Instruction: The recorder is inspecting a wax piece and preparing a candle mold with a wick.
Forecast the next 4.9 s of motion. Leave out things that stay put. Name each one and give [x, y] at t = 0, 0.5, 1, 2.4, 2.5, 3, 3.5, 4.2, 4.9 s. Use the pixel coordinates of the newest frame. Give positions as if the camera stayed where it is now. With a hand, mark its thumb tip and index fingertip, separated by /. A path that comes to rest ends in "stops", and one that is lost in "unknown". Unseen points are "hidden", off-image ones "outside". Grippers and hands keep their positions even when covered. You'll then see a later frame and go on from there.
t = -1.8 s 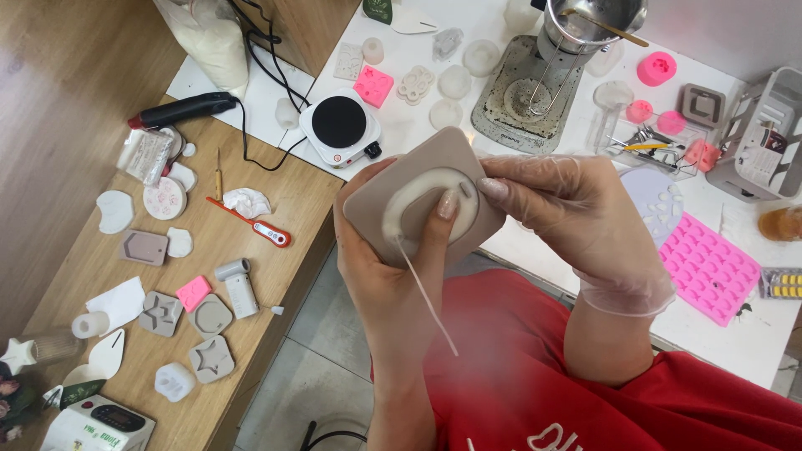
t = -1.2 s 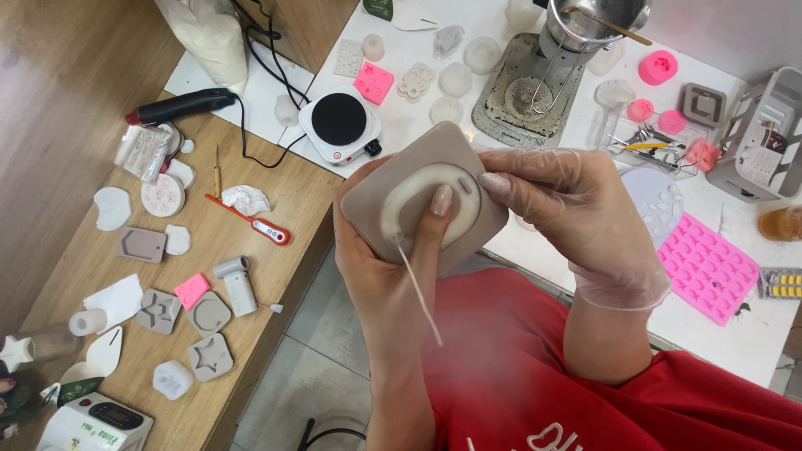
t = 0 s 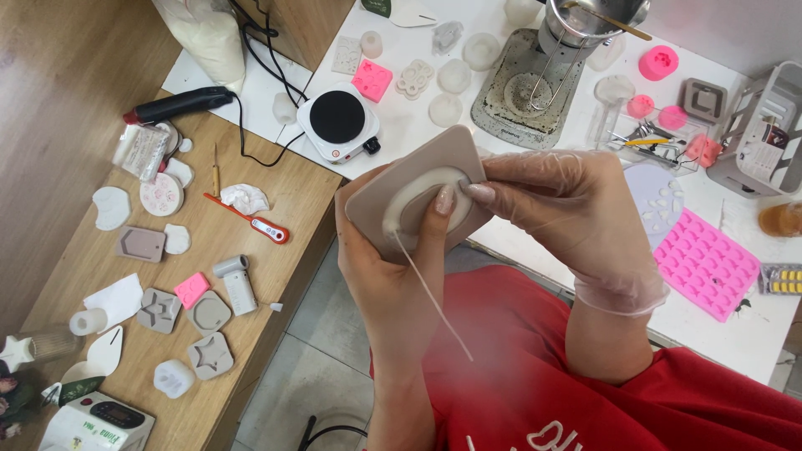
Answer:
gray silicone mold with oval wax ring and wick: [421, 202] [419, 200] [423, 200] [426, 198] [426, 198] [425, 198] [423, 196] [417, 184] [440, 211]
left hand: [446, 201]/[399, 172] [444, 199]/[398, 173] [449, 201]/[403, 168] [452, 203]/[411, 170] [451, 200]/[412, 169] [451, 199]/[412, 172] [449, 195]/[411, 170] [437, 188]/[382, 173] [412, 237]/[434, 243]
right hand: [482, 197]/[474, 170] [475, 194]/[470, 170] [488, 198]/[483, 173] [480, 200]/[480, 178] [480, 201]/[478, 180] [474, 197]/[474, 182] [470, 196]/[469, 186] [458, 148]/[447, 157] [481, 176]/[471, 186]

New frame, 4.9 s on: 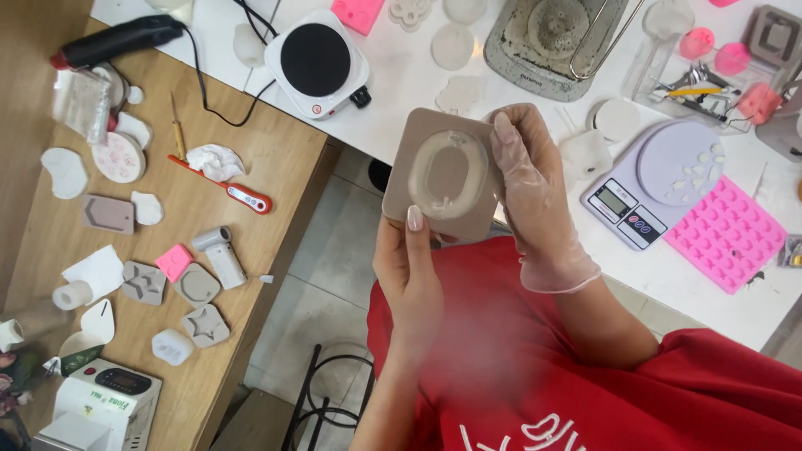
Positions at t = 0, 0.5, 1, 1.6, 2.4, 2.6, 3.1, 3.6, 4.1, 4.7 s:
gray silicone mold with oval wax ring and wick: [446, 174] [453, 168] [440, 168] [448, 181] [466, 190] [468, 192] [450, 192] [446, 189] [456, 203] [478, 259]
left hand: [410, 215]/[439, 220] [422, 208]/[439, 194] [426, 213]/[439, 197] [393, 202]/[414, 247] [400, 197]/[429, 228] [404, 196]/[429, 227] [396, 213]/[417, 258] [396, 204]/[417, 244] [404, 229]/[421, 274] [416, 269]/[431, 306]
right hand: [504, 120]/[488, 133] [502, 120]/[492, 133] [485, 175]/[456, 199] [506, 187]/[488, 225] [523, 207]/[510, 238] [526, 217]/[510, 241] [496, 200]/[498, 235] [496, 191]/[494, 237] [511, 207]/[509, 248] [519, 211]/[506, 229]

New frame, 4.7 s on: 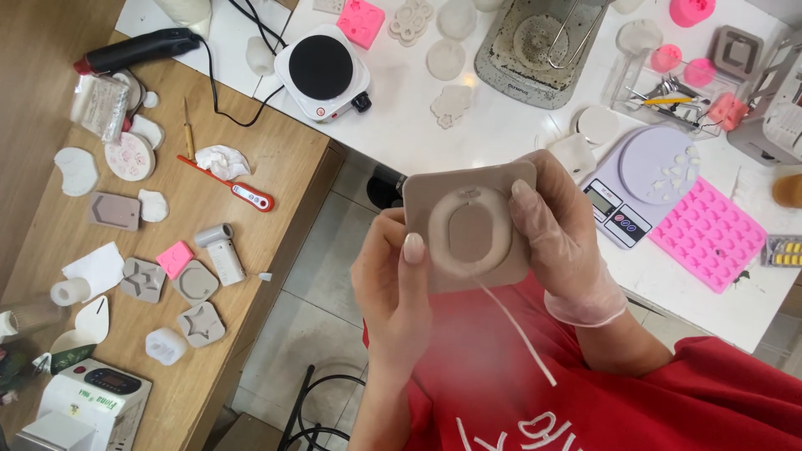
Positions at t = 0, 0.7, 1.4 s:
gray silicone mold with oval wax ring and wick: [471, 228] [471, 267] [479, 174]
left hand: [415, 228]/[428, 266] [399, 232]/[418, 284] [438, 212]/[423, 202]
right hand: [508, 189]/[497, 208] [531, 207]/[519, 240] [506, 149]/[505, 170]

